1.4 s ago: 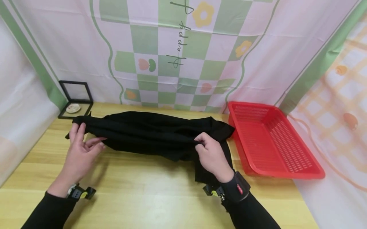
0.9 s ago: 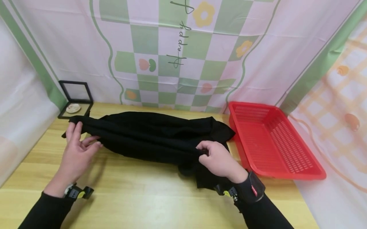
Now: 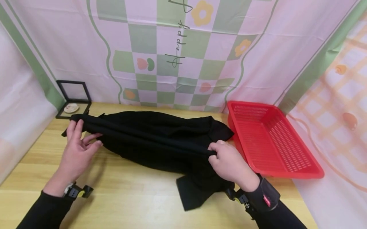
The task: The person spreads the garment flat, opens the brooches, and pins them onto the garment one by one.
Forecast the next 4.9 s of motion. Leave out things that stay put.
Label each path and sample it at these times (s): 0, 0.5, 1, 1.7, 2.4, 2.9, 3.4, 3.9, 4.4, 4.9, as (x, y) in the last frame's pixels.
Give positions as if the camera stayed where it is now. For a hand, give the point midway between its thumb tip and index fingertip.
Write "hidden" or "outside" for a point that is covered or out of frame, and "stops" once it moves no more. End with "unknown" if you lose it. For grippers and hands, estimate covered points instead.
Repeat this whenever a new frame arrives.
black button-up shirt: (158, 140) (157, 141) (155, 147) (152, 152) (152, 153) (151, 155) (151, 152) (152, 158) stops
left hand: (98, 130) (92, 130) (82, 139) (72, 151) (69, 145) (71, 145) (69, 145) (70, 148) (76, 152) (79, 157)
right hand: (217, 154) (209, 165) (199, 181) (211, 200) (217, 189) (213, 211) (226, 180) (216, 209) (217, 188) (235, 162)

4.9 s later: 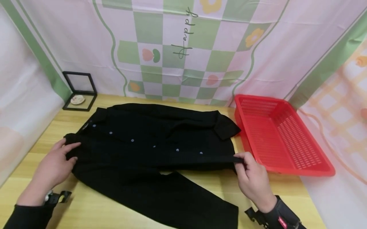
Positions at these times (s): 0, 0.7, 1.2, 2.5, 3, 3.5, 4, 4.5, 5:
black button-up shirt: (156, 150) (157, 156) (157, 157) (159, 156) stops
left hand: (85, 150) (115, 156) (125, 159) (115, 173) (117, 161) (115, 159) (117, 161) stops
right hand: (242, 158) (227, 209) (226, 198) (233, 185) (227, 180) (227, 178) (228, 178) (228, 179) (229, 181)

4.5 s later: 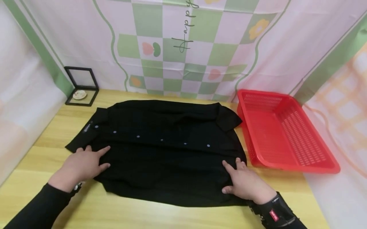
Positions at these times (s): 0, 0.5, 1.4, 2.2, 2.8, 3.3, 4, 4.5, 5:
black button-up shirt: (162, 151) (162, 152) (161, 153) (159, 154) (157, 155) (157, 158) (155, 158) (152, 158) (151, 159)
left hand: (117, 157) (118, 158) (142, 125) (129, 139) (138, 140) (139, 148) (141, 127) (136, 132) (152, 140)
right hand: (229, 176) (230, 178) (220, 127) (230, 103) (217, 138) unknown

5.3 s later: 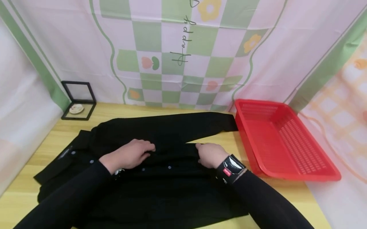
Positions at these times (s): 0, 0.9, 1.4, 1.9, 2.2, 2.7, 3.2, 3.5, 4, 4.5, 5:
left hand: (160, 155) (136, 138) (134, 132) (131, 133) (131, 135) (124, 132) (106, 132) (102, 129) (103, 124) (106, 130) (107, 131)
right hand: (206, 153) (213, 129) (214, 130) (215, 138) (218, 146) (235, 136) (225, 138) (232, 130) (239, 122) (228, 143) (221, 130)

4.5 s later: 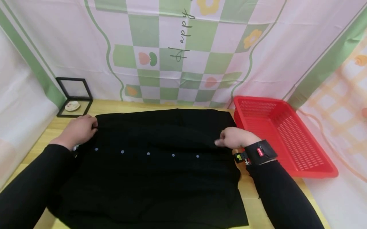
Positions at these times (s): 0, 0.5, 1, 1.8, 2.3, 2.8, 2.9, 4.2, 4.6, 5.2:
left hand: (103, 128) (104, 128) (106, 125) (118, 123) (117, 120) (121, 127) (125, 126) (118, 112) (121, 119) (125, 127)
right hand: (227, 140) (220, 127) (228, 113) (222, 114) (224, 112) (226, 114) (226, 117) (223, 111) (213, 120) (209, 124)

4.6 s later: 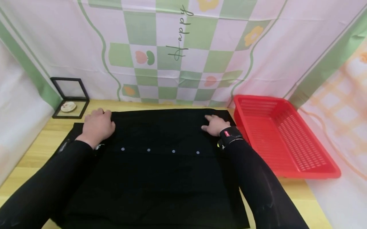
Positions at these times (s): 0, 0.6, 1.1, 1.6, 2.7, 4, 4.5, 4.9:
left hand: (119, 119) (122, 129) (121, 128) (121, 127) (130, 153) (118, 188) (119, 188) (119, 184)
right hand: (212, 120) (209, 124) (208, 128) (211, 127) (209, 158) (219, 197) (222, 194) (227, 182)

